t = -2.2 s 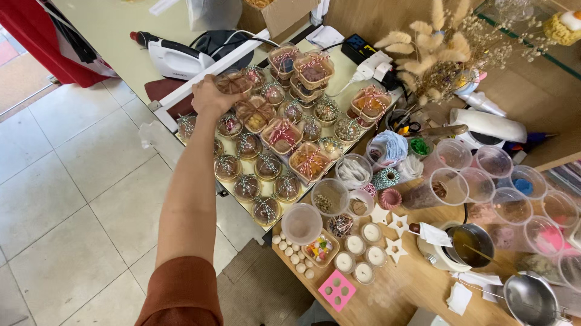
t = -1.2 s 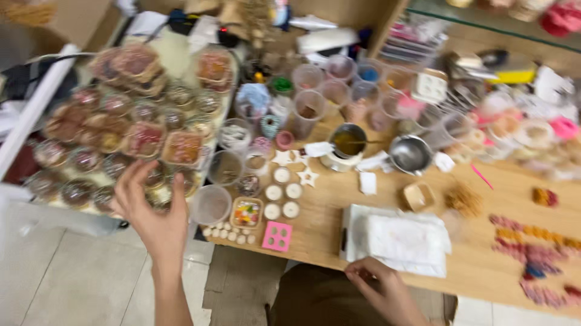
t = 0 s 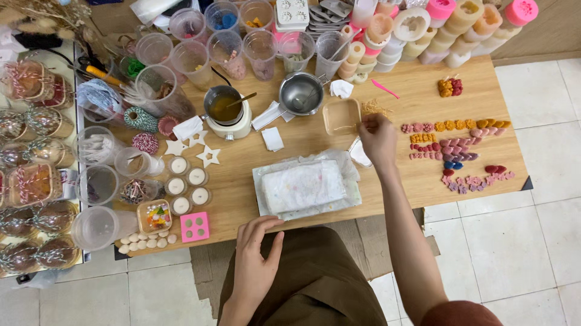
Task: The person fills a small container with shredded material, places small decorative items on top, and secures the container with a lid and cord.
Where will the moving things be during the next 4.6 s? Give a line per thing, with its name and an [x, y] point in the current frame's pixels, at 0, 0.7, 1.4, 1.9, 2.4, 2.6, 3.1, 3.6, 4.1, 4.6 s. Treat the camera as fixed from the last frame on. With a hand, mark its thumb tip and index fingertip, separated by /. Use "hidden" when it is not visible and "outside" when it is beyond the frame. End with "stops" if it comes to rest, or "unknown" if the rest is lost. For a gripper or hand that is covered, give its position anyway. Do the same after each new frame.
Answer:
small square kraft container: [342, 117] [308, 185] [306, 193] stops
bunch of tan shredded paper: [375, 110] [375, 110] [367, 122] [375, 116] [352, 104] [346, 103] [333, 111] [312, 125] [310, 145] [301, 162]
left hand: [282, 234]/[279, 221] [305, 242]/[301, 228] [292, 233]/[290, 222] [376, 102]/[348, 88] [355, 98]/[355, 96] [347, 95]/[346, 92] [333, 104]/[332, 101] [312, 116]/[311, 112] [309, 139]/[306, 133] [302, 160]/[298, 152]
right hand: [360, 126]/[361, 124] [333, 192]/[333, 189] [374, 118]/[380, 115] [384, 116]/[385, 99] [386, 110]/[388, 99] [361, 127]/[366, 117] [362, 121]/[364, 119] [356, 117]/[357, 106] [361, 136]/[347, 135] [321, 145]/[315, 154]

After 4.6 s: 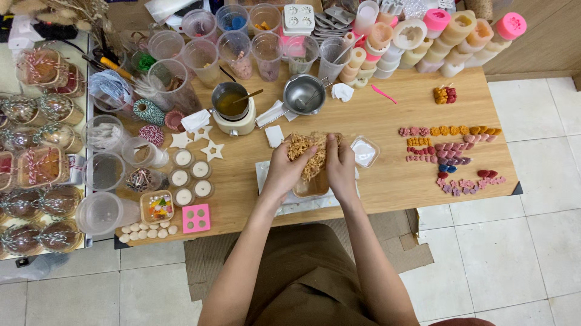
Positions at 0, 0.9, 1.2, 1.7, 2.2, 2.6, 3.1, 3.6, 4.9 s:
bunch of tan shredded paper: [310, 152] [344, 150] [401, 139] [451, 127] [517, 133] [491, 140] [443, 139] [426, 131] [296, 166]
smaller clump of tan shredded paper: hidden hidden [350, 148] [358, 128] [355, 95] [352, 117] [337, 126] stops
left hand: [314, 148]/[309, 141] [345, 150]/[340, 144] [360, 147]/[356, 139] [364, 131]/[362, 124] [356, 101]/[353, 93] [343, 128]/[350, 112] [315, 145]/[315, 141] [324, 141]/[319, 137] [298, 148]/[308, 119]
right hand: [331, 135]/[324, 144] [364, 135]/[353, 141] [405, 124]/[395, 128] [457, 108]/[445, 119] [546, 120]/[528, 125] [515, 122]/[498, 123] [464, 118]/[457, 130] [447, 111]/[432, 120] [291, 171]/[290, 128]

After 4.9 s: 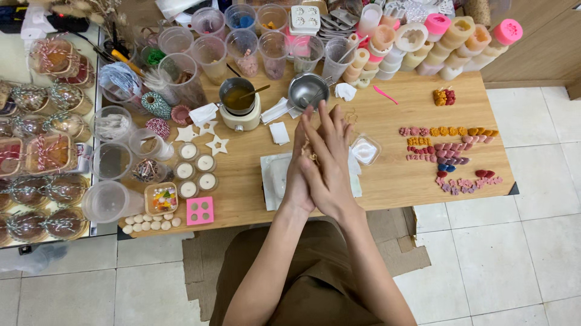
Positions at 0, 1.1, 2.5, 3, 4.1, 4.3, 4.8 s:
bunch of tan shredded paper: [310, 152] [311, 162] [318, 172] hidden [369, 87] [384, 84] [401, 71]
smaller clump of tan shredded paper: [341, 124] [341, 124] [341, 124] [336, 131] [342, 126] [344, 124] [348, 109]
left hand: [310, 138]/[320, 112] [298, 146]/[319, 120] [315, 152]/[326, 149] [273, 124]/[285, 131] [337, 128]/[335, 126] [339, 128]/[335, 126] [336, 118]/[336, 115]
right hand: [304, 158]/[305, 117] [327, 163]/[309, 129] [365, 128]/[357, 109] [353, 137]/[346, 114] [374, 87]/[375, 85] [386, 81]/[389, 78] [364, 104]/[364, 109]

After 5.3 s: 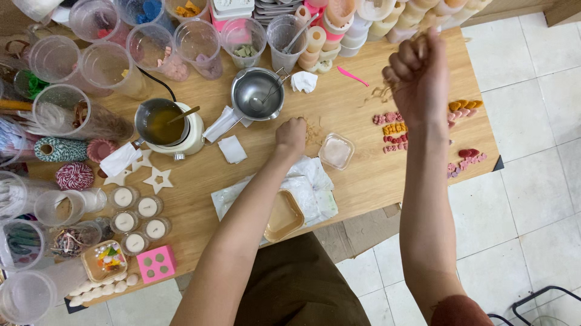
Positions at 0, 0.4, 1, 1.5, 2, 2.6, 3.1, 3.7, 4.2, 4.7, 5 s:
bunch of tan shredded paper: [413, 59] [433, 66] [300, 211] [298, 280] [257, 312] hidden hidden hidden hidden hidden hidden
smaller clump of tan shredded paper: [312, 133] [299, 145] stops
left hand: [298, 129]/[299, 128] [322, 121]/[304, 98] [287, 180]/[318, 154] [290, 256]/[315, 210] [221, 289]/[272, 221] [249, 261]/[294, 211] [291, 284]/[315, 231] [284, 258]/[327, 227] [285, 257]/[322, 226] [274, 237]/[308, 217] [280, 237]/[306, 217]
right hand: [438, 28]/[426, 62] [461, 49]/[427, 49] [320, 210]/[307, 176] [314, 269]/[321, 230] [263, 313]/[241, 298] [274, 307]/[256, 288] [282, 323]/[262, 290] [276, 305]/[256, 274] [275, 308]/[259, 272] [257, 300]/[244, 264] [274, 300]/[269, 243]

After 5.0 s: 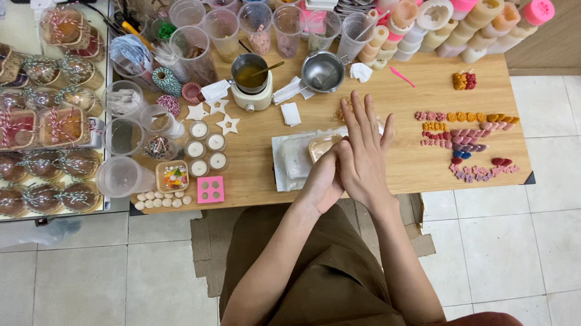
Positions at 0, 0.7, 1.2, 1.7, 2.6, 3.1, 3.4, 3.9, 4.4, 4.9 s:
bunch of tan shredded paper: hidden [352, 143] [334, 147] [335, 147] [327, 153] stops
left hand: [339, 141]/[358, 136] [335, 135]/[330, 130] [334, 144]/[330, 134] [329, 143]/[325, 134] [314, 146]/[306, 133] [327, 149]/[320, 142] [324, 152]/[317, 138] [314, 154]/[314, 146] [324, 160]/[324, 146] [331, 177]/[320, 162]
right hand: [345, 136]/[347, 100] [356, 147]/[359, 136] [349, 150]/[350, 135] [351, 147]/[350, 142] [341, 148]/[340, 148] [347, 146]/[345, 148] [348, 146]/[347, 146] [348, 148]/[351, 134] [344, 151]/[344, 142] [339, 157]/[340, 151]

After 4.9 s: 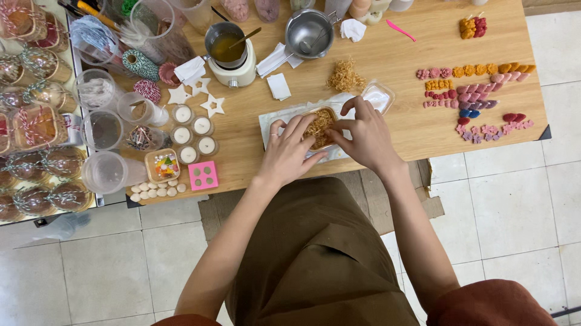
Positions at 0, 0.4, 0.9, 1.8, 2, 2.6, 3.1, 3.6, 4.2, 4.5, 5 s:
left hand: [324, 156]/[311, 140] [326, 151]/[313, 135] [320, 160]/[313, 139] [322, 161]/[315, 130] [328, 157]/[321, 121] [437, 138]/[442, 93] [479, 116]/[480, 89] [475, 86]/[469, 66] [475, 86]/[466, 69] [472, 89]/[465, 73] [435, 109]/[429, 88]
right hand: [330, 134]/[331, 127] [325, 131]/[327, 124] [335, 133]/[333, 117] [325, 132]/[325, 123] [346, 122]/[348, 110] [513, 73]/[530, 44] [496, 55]/[503, 21] [474, 52]/[472, 24] [479, 48]/[484, 26] [480, 49]/[488, 18] [472, 42]/[486, 13]

